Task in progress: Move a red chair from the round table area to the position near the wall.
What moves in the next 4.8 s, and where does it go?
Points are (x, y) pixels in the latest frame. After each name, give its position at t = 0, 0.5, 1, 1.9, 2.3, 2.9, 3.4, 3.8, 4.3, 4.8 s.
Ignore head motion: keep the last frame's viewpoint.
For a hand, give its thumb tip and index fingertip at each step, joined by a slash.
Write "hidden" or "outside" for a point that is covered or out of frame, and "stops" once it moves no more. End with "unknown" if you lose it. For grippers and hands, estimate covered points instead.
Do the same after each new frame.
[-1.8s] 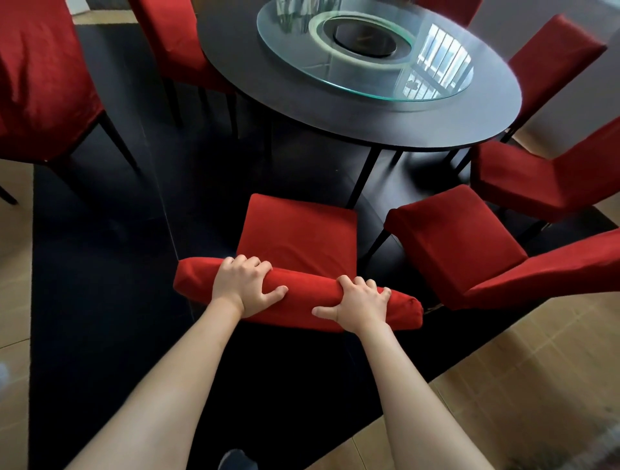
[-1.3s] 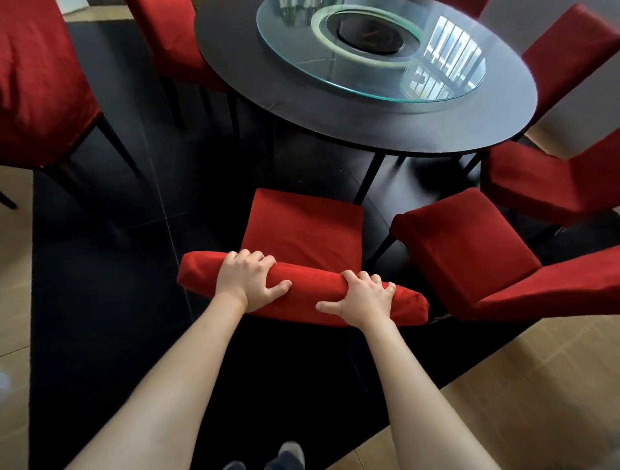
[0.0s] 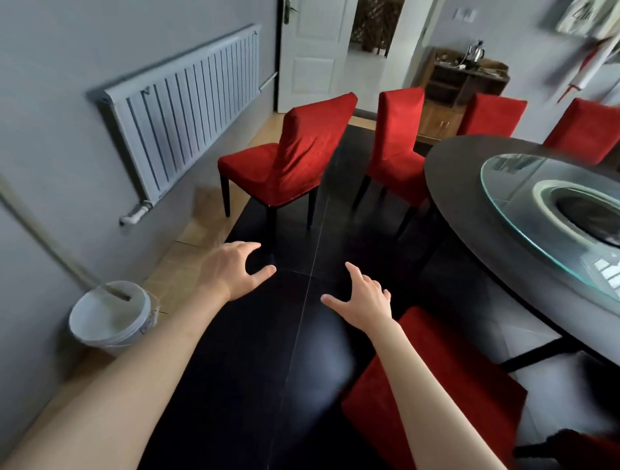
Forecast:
red chair with wrinkled cover: (289, 160) (289, 160) (289, 160) (289, 160) (289, 160) (289, 165) (296, 168) (302, 170) (311, 175) (316, 180)
left hand: (273, 265)/(257, 242) (287, 183)/(273, 169) (307, 130)/(296, 120) (330, 98)/(317, 93) (328, 103)/(315, 99) (327, 105)/(309, 105) (328, 107)/(310, 111) (328, 110)/(313, 114) (327, 115)/(314, 120) (321, 119)/(309, 124)
right hand: (323, 292)/(349, 259) (326, 204)/(346, 181) (331, 151)/(347, 134) (341, 110)/(344, 93) (338, 108)/(335, 89) (337, 113)/(328, 104) (337, 117)/(336, 112) (339, 120)/(344, 119) (339, 128)/(349, 126) (334, 134)/(349, 135)

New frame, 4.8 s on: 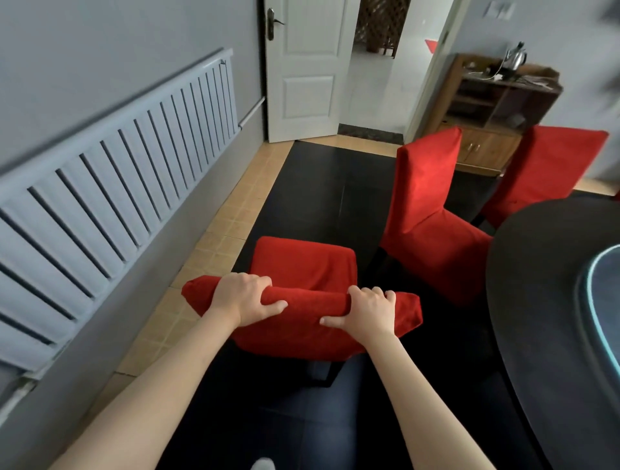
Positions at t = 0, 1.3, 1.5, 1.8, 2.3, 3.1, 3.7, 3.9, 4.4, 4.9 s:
red chair with wrinkled cover: (303, 300) (304, 341) (302, 345) (298, 354) (292, 360) (274, 379) (255, 391) (254, 391) (258, 387) (277, 387)
left hand: (286, 298)/(268, 285) (236, 333)/(234, 313) (224, 338)/(227, 314) (214, 338)/(219, 315) (196, 339)/(211, 316) (164, 339)/(189, 316) (146, 331)/(172, 308) (142, 329)/(177, 308) (143, 327)/(187, 308) (172, 328)/(213, 310)
right hand: (318, 318)/(349, 301) (263, 373)/(313, 377) (252, 379)/(303, 386) (233, 386)/(284, 402) (216, 390)/(264, 410) (172, 395)/(211, 430) (131, 385)/(159, 435) (131, 384)/(164, 434) (129, 382)/(173, 429) (167, 384)/(209, 430)

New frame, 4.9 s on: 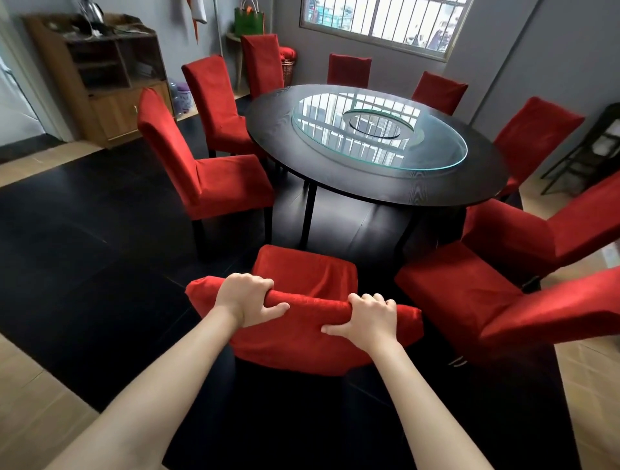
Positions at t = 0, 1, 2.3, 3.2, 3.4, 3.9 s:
red chair with wrinkled cover: (305, 308) (283, 265) (274, 240) (275, 228) stops
left hand: (287, 303)/(266, 291) (264, 257)/(246, 251) (255, 228)/(246, 223) (259, 216)/(252, 211) (259, 217)/(252, 212) (261, 213)/(262, 200)
right hand: (319, 327)/(351, 306) (292, 283)/(327, 276) (274, 256)/(311, 256) (276, 243)/(311, 243) (276, 244)/(311, 244) (291, 243)/(326, 232)

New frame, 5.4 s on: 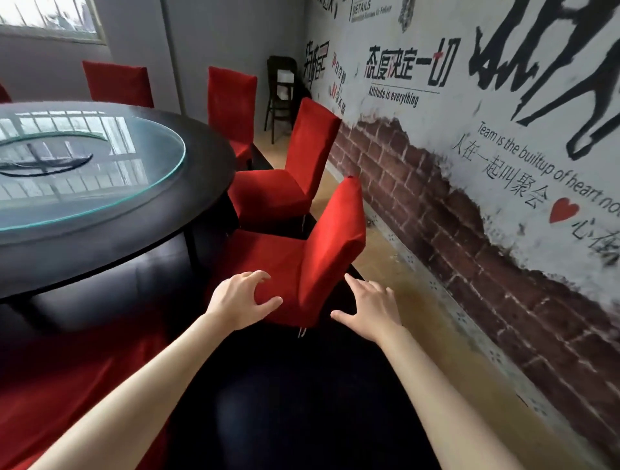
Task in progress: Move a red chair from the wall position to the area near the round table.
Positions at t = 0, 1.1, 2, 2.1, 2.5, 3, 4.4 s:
red covered dining chair: (305, 262) (305, 262) (305, 262) (305, 262) (305, 262) (303, 255) (314, 242)
left hand: (282, 296)/(270, 273) (359, 208)/(345, 203) (358, 206)/(342, 208) (355, 204)/(339, 206) (352, 210)/(338, 216) (350, 215)/(337, 226) (358, 208)/(343, 229)
right hand: (329, 308)/(348, 268) (384, 222)/(384, 196) (367, 207)/(350, 188) (364, 204)/(347, 186) (359, 203)/(337, 189) (360, 206)/(339, 200) (357, 204)/(336, 199)

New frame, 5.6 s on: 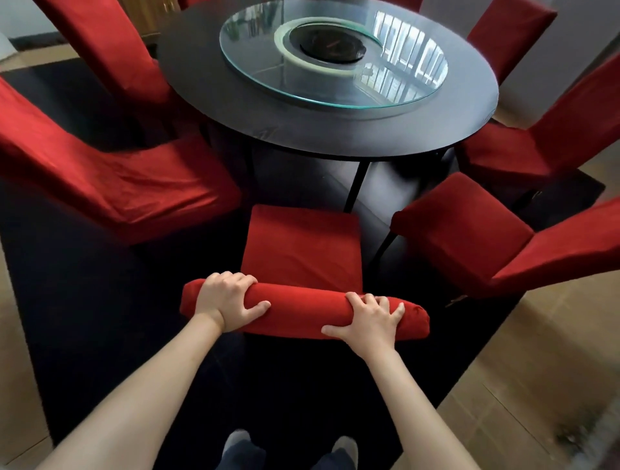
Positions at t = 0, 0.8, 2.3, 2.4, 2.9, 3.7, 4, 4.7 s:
red covered dining chair: (305, 289) (316, 285) (295, 271) stops
left hand: (268, 299)/(250, 285) (283, 292)/(265, 277) (396, 285)/(374, 263) (424, 283)/(401, 263) (526, 264)/(500, 246) outside outside outside
right hand: (318, 324)/(345, 294) (333, 321)/(356, 289) (466, 319)/(493, 284) (500, 325)/(525, 290) (596, 298)/outside outside outside outside

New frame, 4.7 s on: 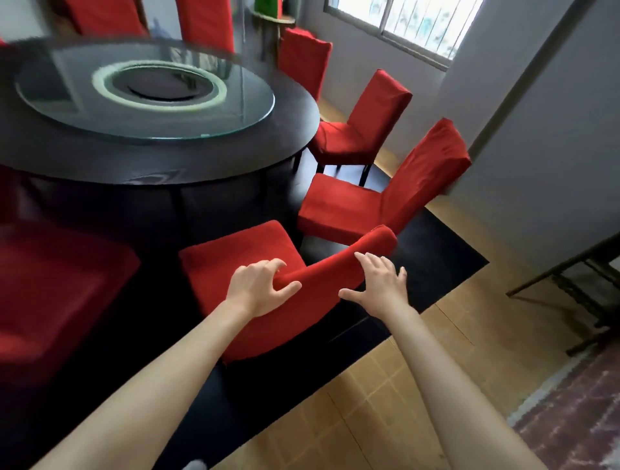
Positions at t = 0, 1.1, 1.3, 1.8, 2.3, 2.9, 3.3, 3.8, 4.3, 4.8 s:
red covered dining chair: (286, 286) (279, 282) (280, 282) (279, 284) (268, 283) (271, 282) (266, 283) stops
left hand: (298, 278)/(283, 260) (291, 275)/(258, 269) (292, 276)/(260, 274) (290, 281)/(255, 279) (265, 275)/(233, 276) (270, 276)/(235, 273) (272, 264)/(247, 250) (359, 226)/(340, 213) (421, 205)/(403, 197) (453, 171)/(437, 166)
right hand: (337, 287)/(358, 248) (334, 277)/(327, 244) (335, 278)/(329, 250) (337, 276)/(339, 257) (315, 275)/(322, 258) (316, 278)/(323, 260) (318, 275)/(317, 235) (388, 234)/(400, 205) (444, 209)/(451, 188) (471, 184)/(481, 167)

